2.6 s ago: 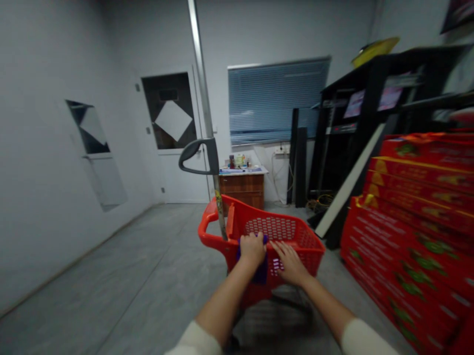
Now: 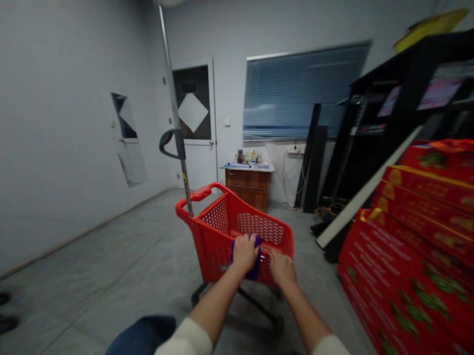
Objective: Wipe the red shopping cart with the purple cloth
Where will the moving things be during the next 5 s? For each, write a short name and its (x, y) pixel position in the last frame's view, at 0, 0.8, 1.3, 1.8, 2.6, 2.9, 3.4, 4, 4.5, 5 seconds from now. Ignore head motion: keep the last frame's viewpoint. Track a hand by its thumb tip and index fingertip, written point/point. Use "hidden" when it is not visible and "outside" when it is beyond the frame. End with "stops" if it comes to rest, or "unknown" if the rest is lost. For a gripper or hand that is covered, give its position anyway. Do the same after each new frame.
red shopping cart: (238, 237) (238, 236) (234, 232) (237, 229) (232, 229) (233, 229) (234, 229) (230, 230) (228, 229) (225, 233)
purple cloth: (249, 259) (245, 257) (240, 258) (242, 257) (231, 267) (215, 265) (221, 271) (207, 262) (201, 256) (200, 262)
left hand: (257, 245)/(254, 236) (252, 245)/(251, 234) (248, 246)/(246, 235) (250, 245)/(249, 236) (240, 256)/(241, 245) (228, 255)/(231, 245) (227, 257)/(229, 245) (217, 248)/(217, 239) (208, 245)/(209, 236) (206, 246)/(207, 238)
right hand: (272, 253)/(270, 253) (278, 259)/(273, 257) (268, 264)/(263, 254) (263, 260)/(260, 255) (249, 258)/(251, 258) (240, 259)/(241, 257) (239, 257)/(241, 258) (229, 256)/(232, 256) (226, 256)/(227, 257) (222, 261)/(221, 255)

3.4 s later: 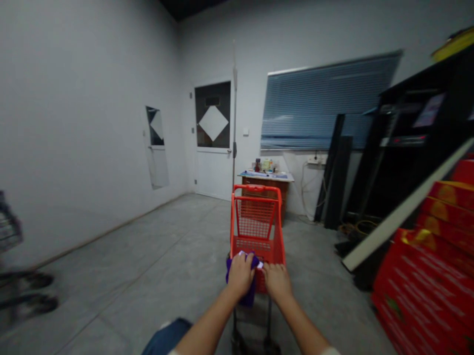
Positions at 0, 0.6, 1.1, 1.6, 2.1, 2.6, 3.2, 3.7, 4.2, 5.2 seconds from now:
red shopping cart: (256, 237) (253, 238) (250, 237) (248, 240) (250, 243) (256, 247) (260, 247) (265, 247) (268, 249) (281, 260)
purple cloth: (244, 280) (230, 269) (224, 262) (222, 268) (217, 268) (221, 274) (234, 285) (233, 282) (228, 283) (233, 270)
left hand: (250, 266)/(251, 253) (239, 255)/(240, 246) (231, 251)/(231, 242) (229, 252)/(229, 244) (224, 251)/(224, 242) (230, 256)/(231, 247) (243, 267)/(245, 257) (241, 264)/(242, 255) (237, 264)/(238, 255) (239, 252)/(238, 244)
right hand: (263, 268)/(263, 268) (252, 265)/(254, 265) (250, 265)/(249, 266) (245, 269)/(244, 263) (242, 270)/(246, 268) (249, 276)/(250, 262) (250, 273)/(251, 259) (247, 272)/(249, 263) (253, 262)/(256, 258) (254, 260)/(251, 258)

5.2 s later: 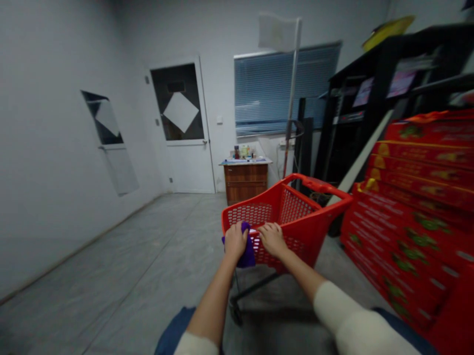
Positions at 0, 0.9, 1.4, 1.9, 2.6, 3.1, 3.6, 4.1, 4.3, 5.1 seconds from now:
purple cloth: (242, 247) (241, 247) (244, 247) (249, 243) (242, 244) (262, 242) (261, 243) (245, 243) (261, 238) (256, 239)
left hand: (245, 230)/(241, 223) (244, 231)/(241, 224) (246, 232)/(244, 224) (254, 227)/(251, 220) (246, 226)/(242, 222) (266, 226)/(261, 220) (263, 225)/(258, 221) (251, 227)/(247, 219) (273, 225)/(268, 221) (264, 227)/(261, 222)
right hand: (260, 232)/(256, 231) (262, 232)/(259, 228) (279, 225)/(278, 228) (277, 224)/(277, 227) (277, 225)/(276, 227) (278, 225)/(276, 226) (276, 227)/(273, 219) (283, 233)/(282, 219) stops

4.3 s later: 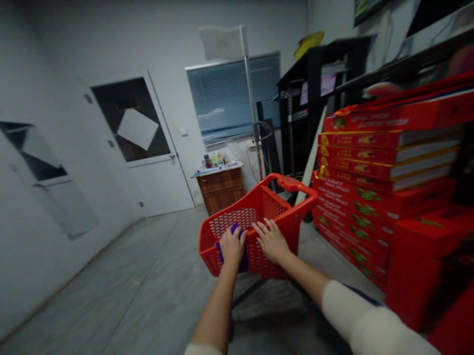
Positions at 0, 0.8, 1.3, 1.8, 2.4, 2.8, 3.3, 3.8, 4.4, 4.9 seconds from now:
purple cloth: (236, 248) (232, 251) (238, 252) (236, 255) (248, 249) (238, 250) (243, 246) (256, 242) (255, 241) (262, 238)
left hand: (245, 232)/(241, 229) (237, 236)/(235, 232) (245, 232)/(241, 229) (240, 233)/(237, 232) (251, 229)/(248, 226) (240, 231)/(238, 227) (245, 227)/(244, 224) (257, 226)/(256, 222) (258, 226)/(257, 222) (267, 223)/(266, 219)
right hand: (256, 237)/(253, 224) (257, 239)/(253, 225) (260, 236)/(257, 223) (263, 233)/(261, 224) (275, 221)/(275, 218) (270, 224)/(269, 221) (279, 223)/(275, 212) stops

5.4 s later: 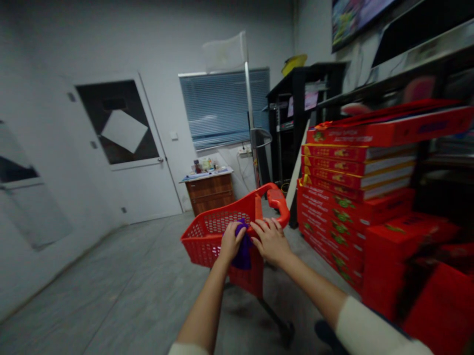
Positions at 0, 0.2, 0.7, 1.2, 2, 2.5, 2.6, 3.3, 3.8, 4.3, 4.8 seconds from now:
red shopping cart: (238, 237) (238, 234) (239, 234) (238, 232) (240, 230) (240, 229) (241, 230) (247, 228) (252, 228) stops
purple cloth: (239, 247) (228, 247) (240, 244) (239, 242) (245, 242) (238, 242) (243, 243) (228, 242) stops
left hand: (243, 229)/(244, 226) (233, 230)/(233, 228) (243, 226)/(244, 224) (242, 225)/(243, 223) (248, 223)/(248, 221) (241, 222)/(241, 221) (248, 225)/(248, 222) (234, 222)/(235, 221) (243, 224)/(241, 221) (242, 219)/(236, 216) (238, 219)/(233, 216)
right hand: (253, 236)/(251, 223) (270, 224)/(267, 214) (267, 225)/(262, 219) (256, 230)/(251, 219) (263, 224)/(259, 211) (264, 220)/(259, 211) (263, 221)/(258, 212) (258, 219)/(256, 208) (259, 217)/(257, 207) (254, 218)/(249, 210) (247, 221)/(241, 214)

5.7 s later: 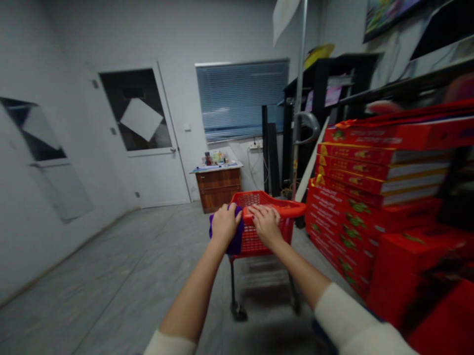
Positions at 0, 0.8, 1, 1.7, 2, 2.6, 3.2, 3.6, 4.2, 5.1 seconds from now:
red shopping cart: (259, 221) (257, 220) (256, 221) (249, 223) (247, 223) (246, 224) (238, 224) (236, 224) (237, 225) (242, 224)
purple cloth: (230, 232) (222, 230) (237, 229) (242, 230) (233, 228) (238, 229) (227, 229) (220, 229) (227, 232) (205, 232)
left hand: (239, 211)/(234, 209) (232, 210)/(227, 208) (247, 210)/(241, 208) (250, 213)/(246, 209) (244, 209)/(238, 207) (248, 210)/(243, 207) (238, 211)/(233, 208) (232, 212)/(229, 209) (236, 214)/(232, 211) (219, 215)/(214, 212)
right hand: (255, 216)/(248, 208) (261, 215)/(256, 207) (259, 216)/(254, 206) (262, 218)/(257, 208) (257, 219)/(253, 209) (270, 218)/(264, 209) (263, 221)/(261, 208) (258, 222)/(268, 203) (251, 224)/(256, 207) (234, 223)/(232, 216)

